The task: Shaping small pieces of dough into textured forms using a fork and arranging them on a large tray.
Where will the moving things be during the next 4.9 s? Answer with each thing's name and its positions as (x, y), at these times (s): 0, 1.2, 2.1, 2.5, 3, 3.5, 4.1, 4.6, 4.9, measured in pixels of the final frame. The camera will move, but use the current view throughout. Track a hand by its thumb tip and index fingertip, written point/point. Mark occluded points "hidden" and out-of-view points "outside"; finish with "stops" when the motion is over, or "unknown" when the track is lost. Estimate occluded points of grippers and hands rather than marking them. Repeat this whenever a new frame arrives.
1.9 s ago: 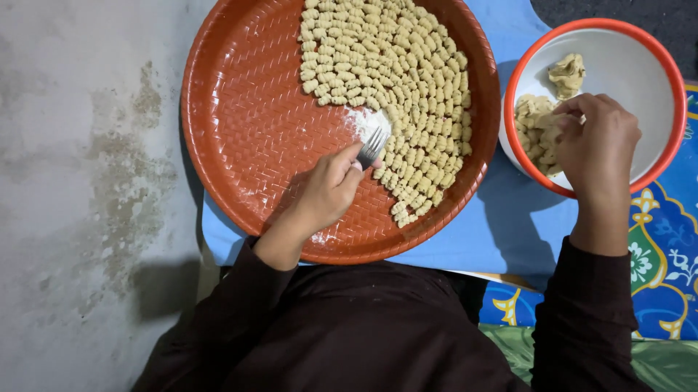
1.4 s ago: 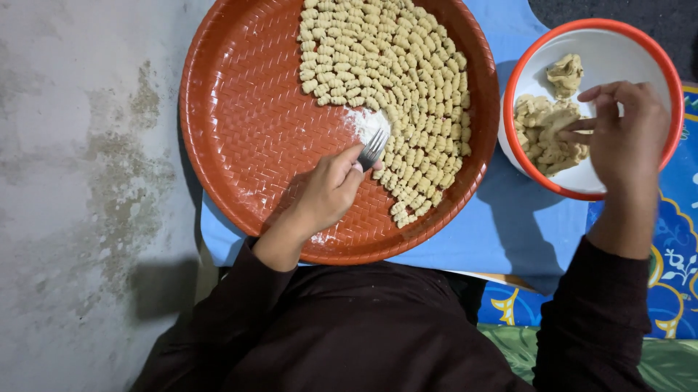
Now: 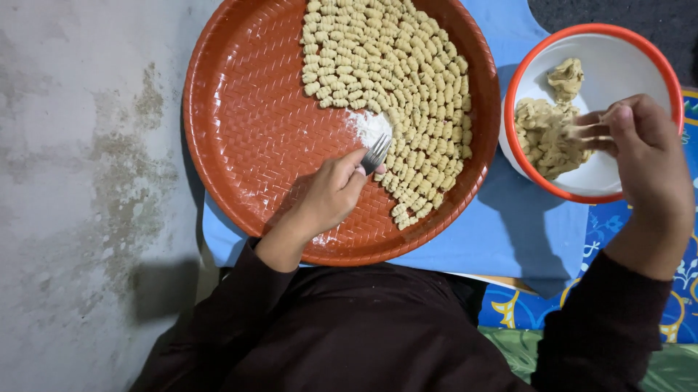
metal fork: (373, 157) (377, 165) (377, 161) (380, 163) (383, 177) (369, 170) (375, 169) stops
small dough piece: (576, 131) (394, 160) (381, 162) (386, 160) (389, 173) (376, 163) (384, 156) (385, 155) (390, 148)
left hand: (362, 171)/(381, 173) (365, 177)/(384, 167) (372, 167)/(380, 182) (379, 175)/(380, 186) (376, 176)/(379, 195) (362, 177)/(379, 180) (366, 180)/(379, 188) (369, 185)/(381, 197) (367, 188)/(383, 194)
right hand: (622, 105)/(605, 115) (398, 156)/(399, 148) (390, 159)/(403, 117) (374, 161)/(379, 160) (393, 151)/(391, 165) (371, 169)/(375, 158) (390, 147)/(388, 143) (381, 156)/(385, 145) (382, 155)/(385, 140)

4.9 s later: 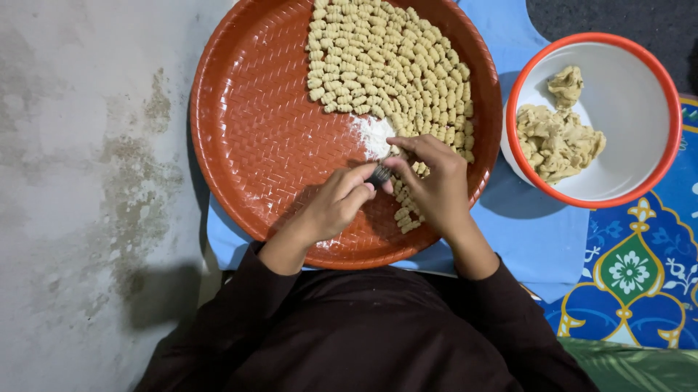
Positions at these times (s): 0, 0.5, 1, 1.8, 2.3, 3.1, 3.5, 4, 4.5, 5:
metal fork: (380, 174) (373, 161) (372, 159) (374, 159) (373, 161) (375, 160) (375, 159) (375, 160) (376, 158) (379, 163)
small dough piece: (394, 150) (396, 187) (395, 196) (393, 210) stops
small dough piece: hidden hidden hidden hidden hidden (581, 102) (591, 95) (680, 78) (609, 93) (451, 155)
left hand: (371, 189)/(386, 196) (366, 177)/(381, 180) (365, 174)/(380, 176) (370, 171)/(381, 179) (369, 173)/(379, 181) (370, 174)/(381, 181) (370, 175)/(380, 180) (370, 175)/(381, 179) (370, 166)/(385, 174) (374, 169)/(387, 175)
right hand: (386, 157)/(389, 142) (395, 190)/(394, 178) (390, 208)/(394, 210) (537, 132)/(537, 141) (535, 119)/(535, 121) (600, 80)/(587, 86) (592, 76)/(604, 82) outside/(668, 79) (606, 93)/(644, 88) (434, 163)/(445, 139)

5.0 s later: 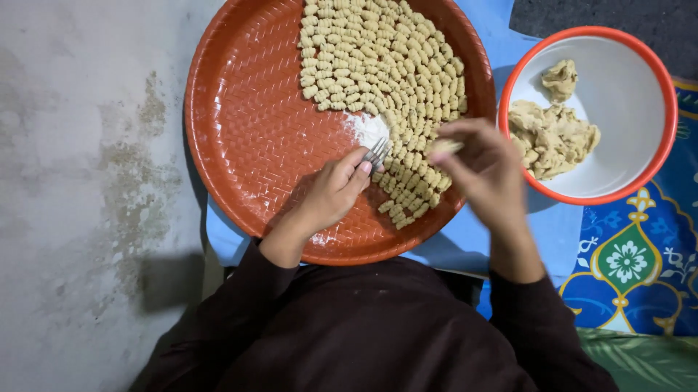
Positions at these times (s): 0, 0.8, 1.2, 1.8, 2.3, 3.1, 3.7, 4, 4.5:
metal fork: (373, 158) (373, 163) (370, 171) (363, 181) (362, 182) (364, 184) (378, 165) (379, 165) (367, 177)
small dough piece: (444, 148) (388, 164) (380, 169) (377, 175) (379, 175) (379, 178) (376, 167) stops
left hand: (368, 163)/(381, 169) (367, 172)/(381, 172) (372, 179)/(386, 174) (379, 186)/(383, 194) (385, 183)/(385, 197) (379, 188)/(377, 206) (377, 171)/(379, 180) (372, 174)/(383, 167) (371, 184)/(381, 188)
right hand: (428, 157)/(438, 132) (390, 167)/(387, 151) (395, 160)/(384, 165) (397, 174)/(387, 178) (392, 176)/(387, 176) (393, 169)/(389, 171) (597, 104)/(603, 99) (599, 112)/(616, 94) (382, 179)/(375, 170)

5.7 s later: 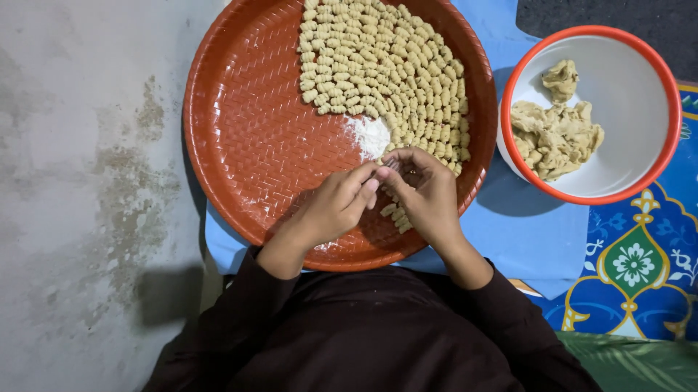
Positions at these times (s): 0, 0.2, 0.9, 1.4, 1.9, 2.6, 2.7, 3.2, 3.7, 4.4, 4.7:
metal fork: (384, 168) (383, 168) (381, 173) (381, 178) (380, 184) (372, 178) (372, 178) (373, 176) (372, 175) (376, 171) (377, 164)
small dough piece: (385, 169) (383, 173) (390, 172) (386, 177) (387, 177) (376, 175) (377, 175) (375, 176) (373, 175) (388, 166) (388, 153)
left hand: (373, 183)/(386, 178) (372, 185)/(379, 191) (372, 185)/(384, 186) (373, 182)/(383, 191) (374, 178)/(379, 196) (378, 187)/(380, 192) (379, 187)/(383, 190) (377, 185)/(374, 198) (379, 179)/(368, 198) (377, 180)/(380, 176) (364, 176)/(373, 170)
right hand: (379, 170)/(385, 159) (369, 183)/(382, 155) (371, 184)/(384, 147) (391, 160)/(387, 158) (391, 158)/(393, 150) (388, 168)/(388, 163) (388, 166)/(389, 161) (387, 170)/(388, 164) (386, 170)/(387, 162) (402, 158)/(401, 153) (387, 165)/(398, 146)

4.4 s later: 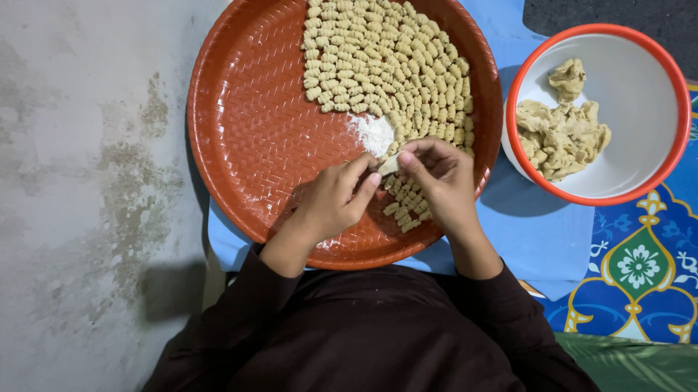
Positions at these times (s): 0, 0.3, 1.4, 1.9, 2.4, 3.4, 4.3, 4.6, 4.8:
small dough piece: (389, 164) (389, 152) (381, 163) (383, 164) (392, 162) (401, 154) (406, 152) (406, 151) (436, 131)
left hand: (379, 178)/(382, 175) (366, 175)/(374, 169) (364, 186)/(382, 182) (367, 185)/(384, 184) (370, 185)/(390, 181) (369, 186)/(390, 171) (371, 189)/(392, 171) (370, 188)/(390, 169) (369, 178)/(386, 164)
right hand: (404, 157)/(403, 152) (389, 164)/(400, 144) (377, 162)/(381, 155) (382, 159)/(388, 155) (390, 152)/(391, 150) (398, 145)/(399, 143) (407, 147)/(403, 141) (406, 148)/(403, 135) (446, 125)/(436, 121)

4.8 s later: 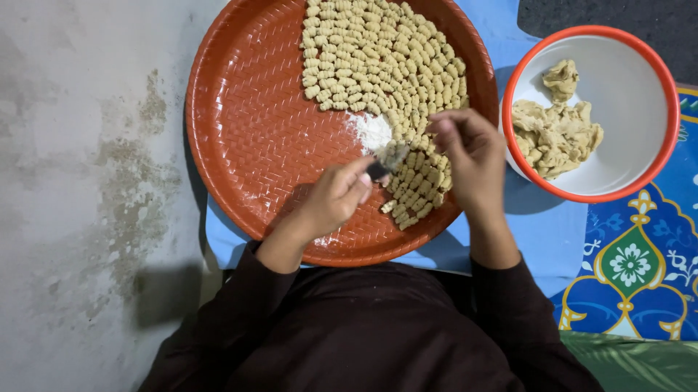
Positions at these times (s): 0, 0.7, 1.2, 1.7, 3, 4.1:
metal fork: (380, 168) (341, 127) (345, 129) (345, 129) (353, 139) (356, 139)
small dough piece: (434, 128) (382, 198) stops
left hand: (368, 176)/(385, 162) (335, 142)/(356, 138) (339, 145)/(356, 139) (341, 145)/(355, 139) (344, 152)/(360, 140) (348, 156)/(362, 141)
right hand: (444, 123)/(434, 119) (385, 199)/(392, 205) (521, 132)/(523, 120) (525, 116)/(510, 104) (606, 102)/(605, 88) (523, 143)/(518, 134)

